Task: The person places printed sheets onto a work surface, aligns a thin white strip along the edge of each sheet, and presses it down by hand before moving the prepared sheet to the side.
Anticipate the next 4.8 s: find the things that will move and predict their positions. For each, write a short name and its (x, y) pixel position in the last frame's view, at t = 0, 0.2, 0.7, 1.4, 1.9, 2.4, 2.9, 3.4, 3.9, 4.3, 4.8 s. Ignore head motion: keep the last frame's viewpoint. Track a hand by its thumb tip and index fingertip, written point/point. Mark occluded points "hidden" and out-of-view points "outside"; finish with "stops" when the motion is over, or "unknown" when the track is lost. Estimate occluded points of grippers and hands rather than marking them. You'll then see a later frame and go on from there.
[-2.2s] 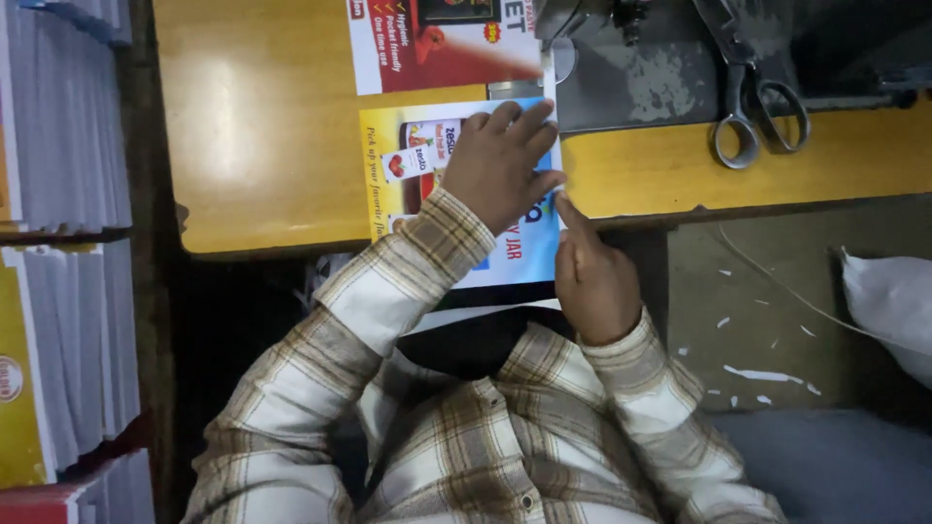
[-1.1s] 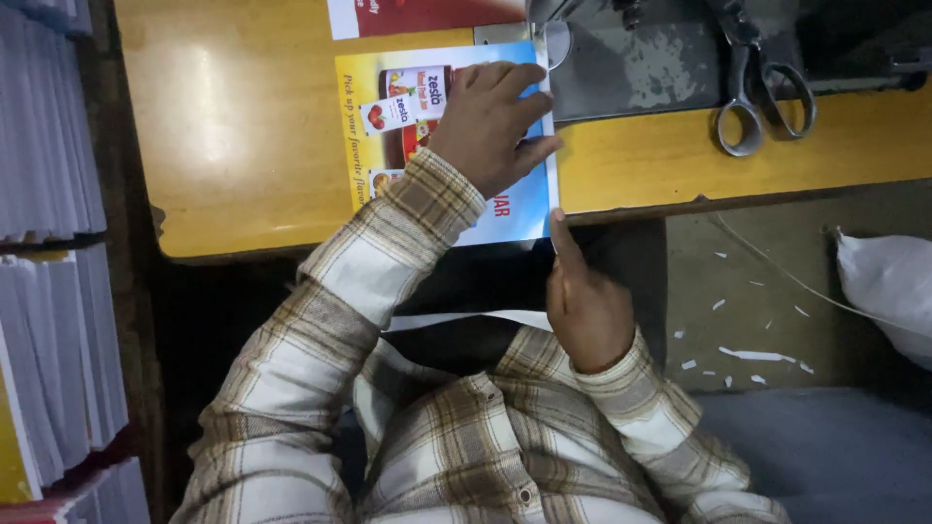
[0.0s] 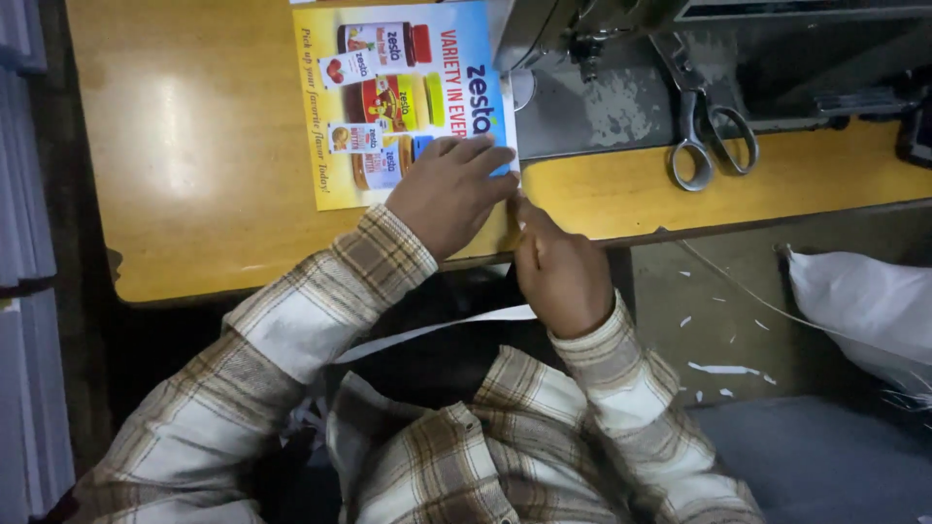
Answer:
blue and yellow Zesta sheet: (405, 102) (403, 79) (397, 41) (396, 42) stops
purple and orange Kadogo sheet: hidden hidden hidden hidden outside outside outside (412, 261) (422, 264) (425, 257) (418, 252)
long thin white strip: (521, 218) (519, 203) (517, 160) (529, 247) (527, 248) (529, 254) (525, 269) (530, 268) (536, 290) (530, 286) (524, 275)
left hand: (500, 196)/(517, 181) (498, 174)/(515, 163) (491, 137)/(509, 125) (518, 155)/(516, 134) (530, 257)/(527, 225) outside outside (521, 293)/(506, 283) (496, 216)/(496, 177) (508, 218)/(514, 170) (534, 244)/(522, 194)
right hand: (525, 231)/(513, 196) (526, 210)/(514, 183) (523, 169)/(513, 147) (537, 274)/(532, 230) (534, 310)/(533, 266) (532, 302)/(532, 260) (531, 305)/(529, 261) (552, 306)/(539, 264) (545, 311)/(539, 262) (535, 312)/(533, 267) (534, 314)/(521, 274)

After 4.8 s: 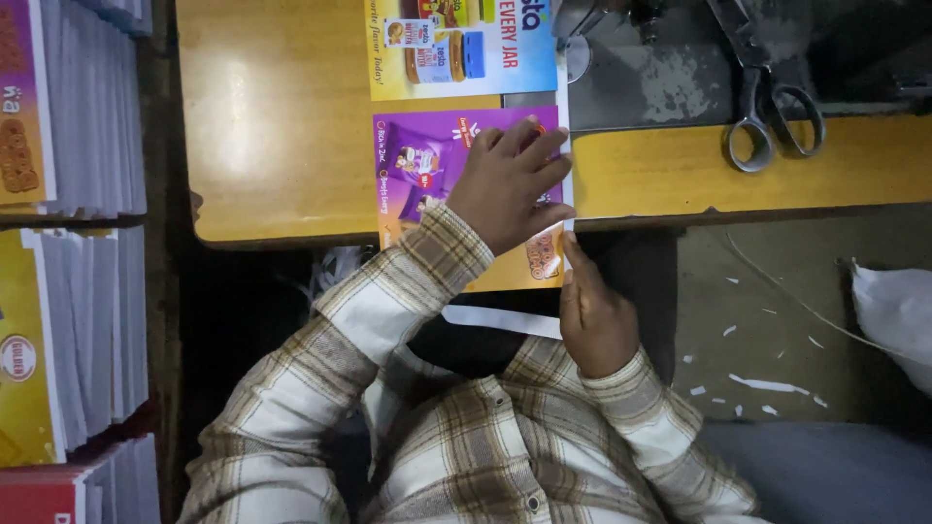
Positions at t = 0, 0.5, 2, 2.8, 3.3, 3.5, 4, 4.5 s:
purple and orange Kadogo sheet: (470, 199) (469, 161) (466, 42) (459, 12) (460, 41) (460, 40) (452, 15) (452, 15)
yellow biscuits sheet: (20, 346) (20, 346) (20, 346) (20, 346) (20, 346) (20, 346) (20, 346) outside
long thin white strip: (568, 240) (570, 218) (570, 168) (563, 130) (569, 229) (569, 231) (572, 223) (568, 241)
left hand: (580, 210)/(572, 160) (571, 179)/(570, 127) (552, 141)/(567, 127) (554, 100)/(557, 89) (562, 134)/(571, 118) (572, 157)/(566, 135) (490, 221)/(495, 192) (70, 330)/(26, 345)
right hand: (574, 278)/(565, 238) (574, 245)/(574, 204) (583, 181)/(571, 144) (571, 138)/(562, 109) (574, 262)/(576, 214) (573, 274)/(576, 228) stops

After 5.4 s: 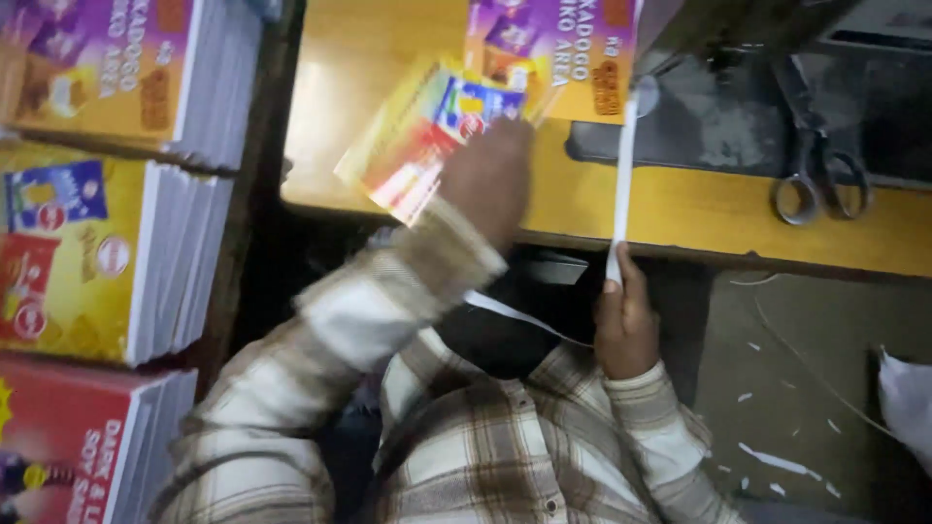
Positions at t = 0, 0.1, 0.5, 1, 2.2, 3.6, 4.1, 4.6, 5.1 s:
yellow biscuits sheet: (434, 143) (481, 169) (523, 219) (532, 212) (536, 178) (537, 166) (544, 161) (540, 160) (548, 157)
long thin white strip: (615, 262) (616, 258) (623, 170) (619, 271) (619, 237) (618, 253) (625, 267) (616, 261) (618, 247)
left hand: (504, 157)/(515, 154) (575, 193)/(575, 184) (625, 225)/(615, 217) (604, 216)/(617, 183) (625, 198)/(625, 151) (628, 183)/(636, 152) (632, 181)/(635, 151) (640, 189)/(635, 154) (628, 239)/(628, 191)
right hand: (615, 279)/(622, 239) (618, 276)/(625, 236) (635, 286)/(621, 261) (618, 283)/(626, 245) (617, 257)/(623, 223) (616, 282)/(638, 256) (616, 285)/(624, 263) (610, 293)/(629, 253) (611, 297)/(618, 248)

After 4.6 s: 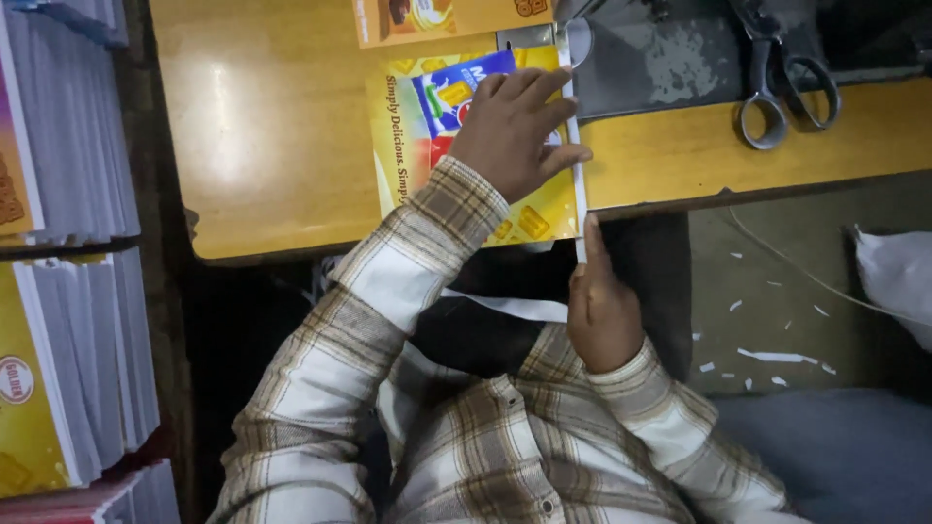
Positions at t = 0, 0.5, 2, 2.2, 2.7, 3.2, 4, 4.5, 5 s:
yellow biscuits sheet: (472, 148) (479, 146) (462, 23) (465, 32) (453, 92) (439, 168) (439, 168) (457, 86) (463, 82)
long thin white strip: (581, 236) (579, 221) (571, 154) (576, 150) (545, 255) (540, 261) (587, 224) (577, 195) (585, 237)
left hand: (590, 152)/(577, 111) (588, 209)/(577, 157) (552, 132)/(568, 118) (557, 135)/(570, 115) (384, 305)/(378, 292) (385, 321)/(374, 317) (368, 334)/(346, 305) (571, 173)/(568, 108) (591, 164)/(583, 100)
right hand: (582, 272)/(593, 224) (584, 276)/(580, 225) (578, 161)/(567, 133) (575, 154)/(566, 134) (590, 152)/(586, 163) unknown

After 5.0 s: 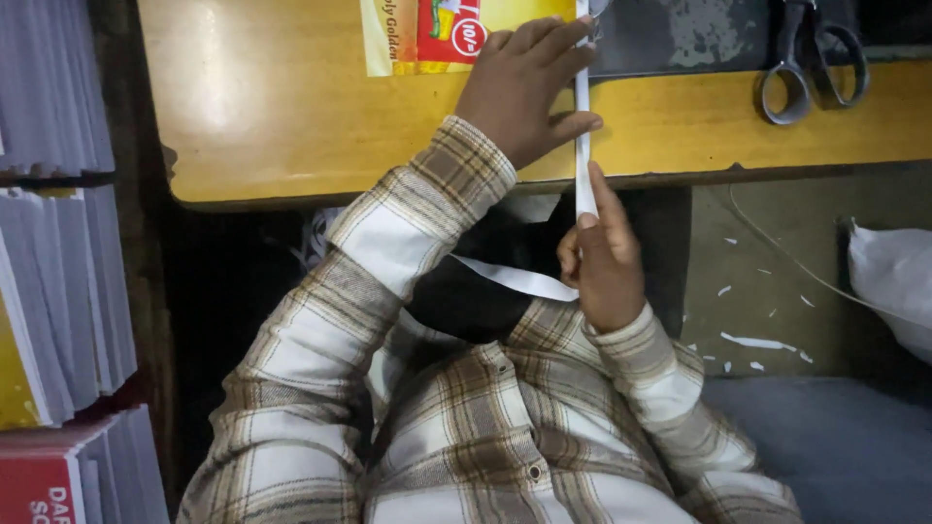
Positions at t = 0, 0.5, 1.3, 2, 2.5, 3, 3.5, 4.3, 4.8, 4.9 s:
yellow biscuits sheet: (466, 15) (465, 12) (465, 3) outside outside outside outside outside stops
long thin white strip: (585, 201) (565, 208) (566, 182) (560, 178) (560, 183) (576, 164) (579, 189) (586, 191) (594, 153) (591, 148)
left hand: (598, 122)/(595, 50) (591, 124)/(589, 55) (592, 126)/(589, 63) (596, 123)/(595, 58) (593, 122)/(586, 63) (594, 118)/(586, 63) (596, 115)/(588, 58) (591, 136)/(597, 82) (610, 166)/(605, 117) (601, 165)/(601, 114)
right hand: (587, 215)/(594, 169) (626, 180)/(621, 162) (864, 250)/(892, 235) (752, 217)/(758, 213) (537, 199)/(597, 132) (578, 166)/(591, 129) (586, 212)/(586, 161) (615, 229)/(583, 177) (586, 236)/(593, 184) (586, 225)/(587, 175)

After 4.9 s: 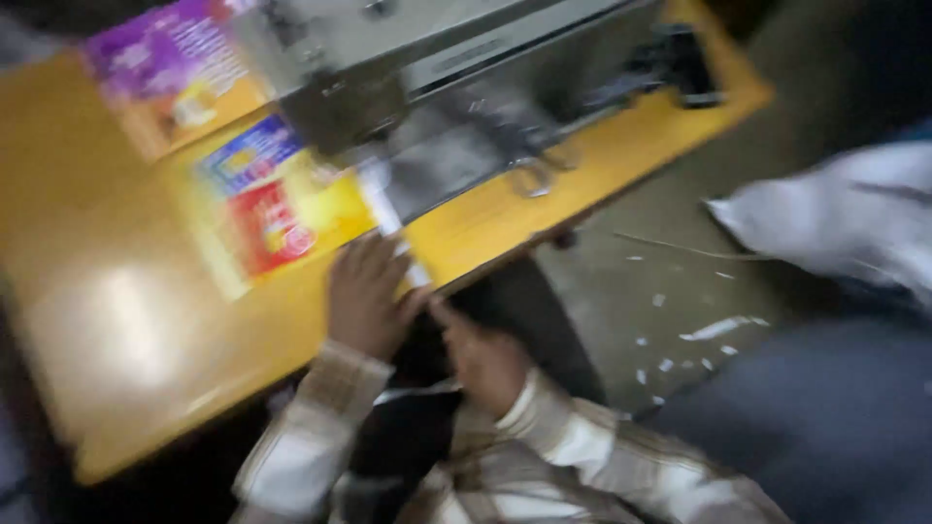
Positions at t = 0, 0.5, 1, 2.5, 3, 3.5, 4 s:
long thin white strip: (421, 281) (420, 292) (410, 276) (430, 293) (435, 312) (441, 312) (439, 319)
left hand: (434, 289)/(412, 258) (429, 287)/(405, 256) (418, 266)/(394, 236) (330, 347)/(306, 321) outside outside outside
right hand: (450, 335)/(432, 299) (448, 338)/(423, 303) (433, 321)/(409, 284) (442, 317)/(429, 281) (441, 331)/(435, 289) stops

